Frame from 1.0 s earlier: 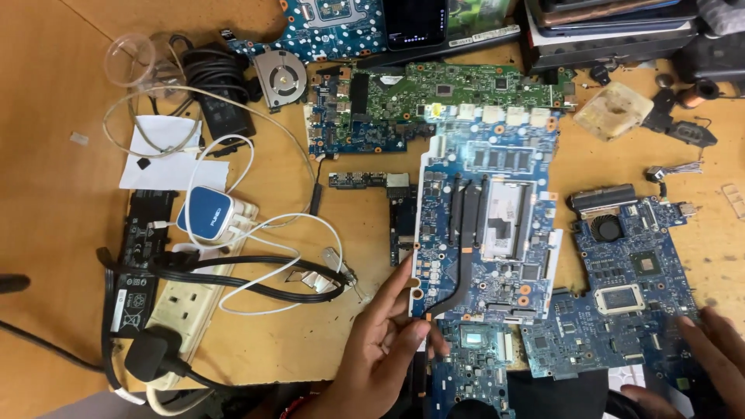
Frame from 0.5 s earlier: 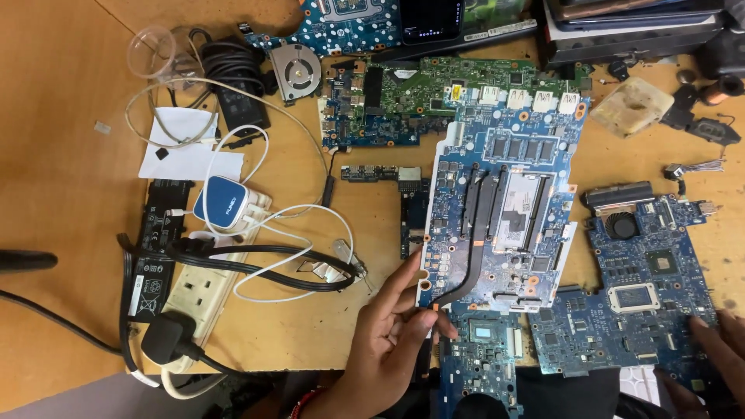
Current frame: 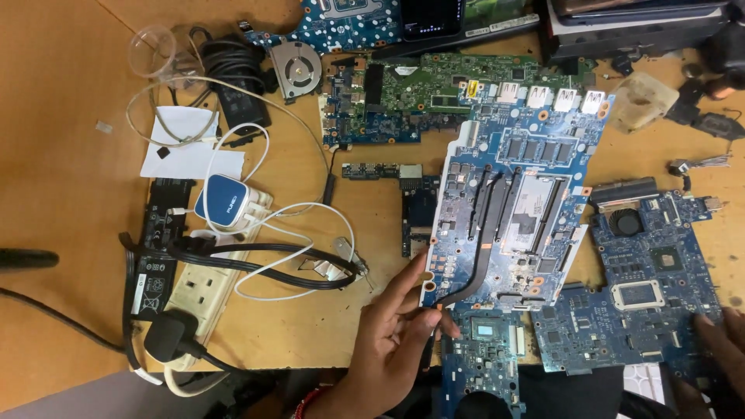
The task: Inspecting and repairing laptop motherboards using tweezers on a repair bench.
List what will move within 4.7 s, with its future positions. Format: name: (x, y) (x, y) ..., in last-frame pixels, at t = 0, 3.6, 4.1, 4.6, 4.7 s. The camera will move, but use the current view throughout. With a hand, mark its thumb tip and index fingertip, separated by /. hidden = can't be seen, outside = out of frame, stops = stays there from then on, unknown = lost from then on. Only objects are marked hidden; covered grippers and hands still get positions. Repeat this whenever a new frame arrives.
blue motherboard with black heat pipe: (512, 207) (499, 263) (493, 255) (496, 260) (489, 266)
L-shaped blue motherboard with cooling fan: (640, 293) hidden hidden (619, 244) (603, 247)
left hand: (431, 313)/(422, 252) (419, 332)/(433, 294) (426, 337)/(448, 319) (442, 352)/(449, 343) (444, 359)/(449, 343)

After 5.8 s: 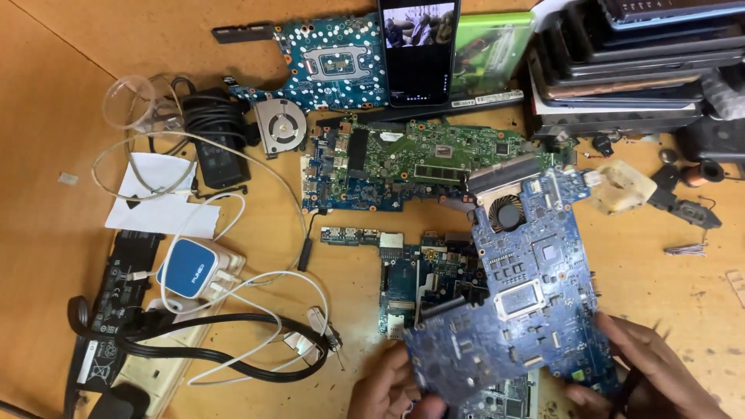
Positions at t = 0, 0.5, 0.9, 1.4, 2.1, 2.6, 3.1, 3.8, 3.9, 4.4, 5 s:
L-shaped blue motherboard with cooling fan: (520, 298) (524, 320) (523, 321) (526, 321) (532, 330) (532, 343) (524, 350) (519, 342) (519, 341) (540, 332) (541, 329)
black tweezers: (631, 384) (638, 403) (637, 406) (637, 409) outside outside outside outside outside (675, 418) (663, 410)
left hand: (436, 393)/(417, 333) (411, 366)/(388, 319) (411, 370)/(385, 325) (415, 382)/(397, 328) (421, 379)/(414, 334) (416, 380)/(413, 338) (412, 375)/(411, 362) (417, 373)/(414, 345) (419, 376)/(416, 342) (457, 414)/(412, 341) (453, 399)/(405, 311)
right hand: (603, 394)/(598, 317) (586, 376)/(606, 322) (587, 374)/(604, 325) (589, 373)/(606, 323) (595, 382)/(616, 333) (597, 393)/(628, 342) (594, 399)/(625, 348) (599, 399)/(621, 342) (602, 397)/(620, 340) (617, 383)/(622, 327) (611, 378)/(622, 331)

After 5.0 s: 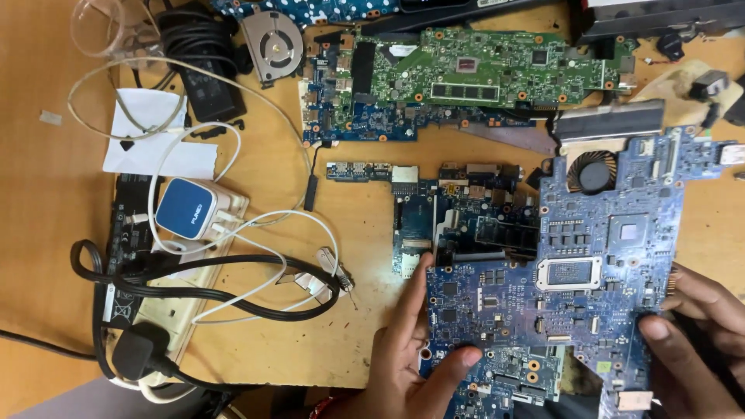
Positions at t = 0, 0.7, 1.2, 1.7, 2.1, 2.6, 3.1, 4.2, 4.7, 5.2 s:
black tweezers: (710, 355) (702, 357) (698, 357) (697, 357) (696, 354) (703, 359) (706, 361) (695, 343) (720, 378) (709, 368)
left hand: (470, 345)/(417, 254) (465, 352)/(419, 269) (466, 356)/(419, 272) (466, 361)/(419, 278) (464, 362)/(419, 280) (461, 356)/(415, 280) (461, 353)/(415, 274) (459, 351)/(417, 267) stops
right hand: (650, 321)/(669, 271) (637, 319)/(660, 270) (632, 315)/(654, 269) (634, 318)/(661, 266) (634, 316)/(652, 264) (637, 321)/(652, 263) (642, 323)/(646, 263) (636, 308)/(627, 279) (639, 318)/(655, 262) (643, 324)/(668, 262)

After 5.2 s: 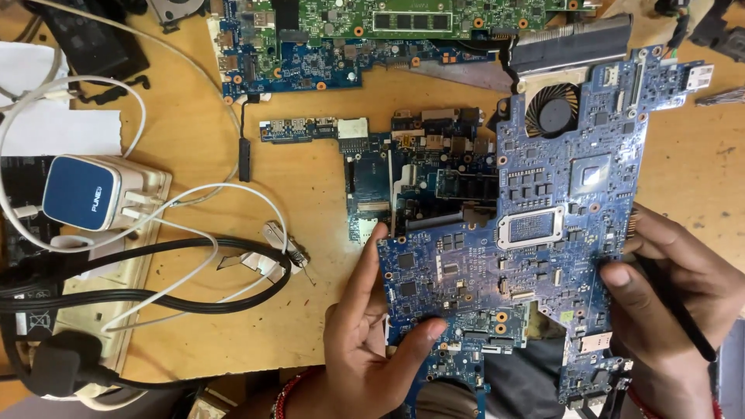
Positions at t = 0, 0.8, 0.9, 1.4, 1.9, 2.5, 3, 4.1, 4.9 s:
L-shaped blue motherboard with cooling fan: (534, 226) (533, 227) (534, 228) (533, 229) (538, 231) (518, 236) (513, 224) (513, 218) (510, 214)
black tweezers: (673, 303) (664, 299) (664, 299) (661, 298) (662, 298) (705, 314) (738, 310) (744, 307) (736, 304)
left hand: (433, 322)/(369, 235) (433, 329)/(371, 245) (433, 329)/(371, 247) (443, 342)/(371, 260) (449, 352)/(374, 264) (412, 322)/(344, 242) (424, 303)/(349, 218) (420, 298)/(342, 216) (420, 296)/(339, 216)
right hand: (610, 267)/(633, 200) (603, 263)/(632, 205) (603, 262)/(633, 204) (599, 262)/(629, 203) (599, 260)/(627, 201) (654, 269)/(612, 215) (725, 270)/(623, 218) (729, 272)/(624, 213) (704, 267)/(623, 205)

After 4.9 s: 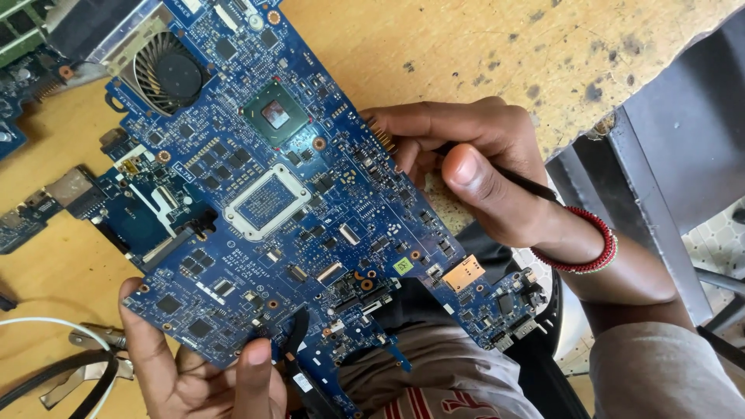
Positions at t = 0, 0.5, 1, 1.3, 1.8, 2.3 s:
L-shaped blue motherboard with cooling fan: (271, 201) (300, 213) (312, 222) stops
black tweezers: (510, 177) (477, 172) (485, 181) stops
left hand: (257, 328)/(129, 298) (255, 326)/(153, 297) (264, 328)/(165, 298) (268, 331)/(166, 297) (268, 336)/(160, 310) (265, 341)/(167, 306)
right hand: (445, 164)/(377, 121) (403, 175)/(399, 169) (405, 188)/(397, 174) (407, 185)/(398, 171) (404, 195)/(394, 187) (401, 196)/(394, 188)

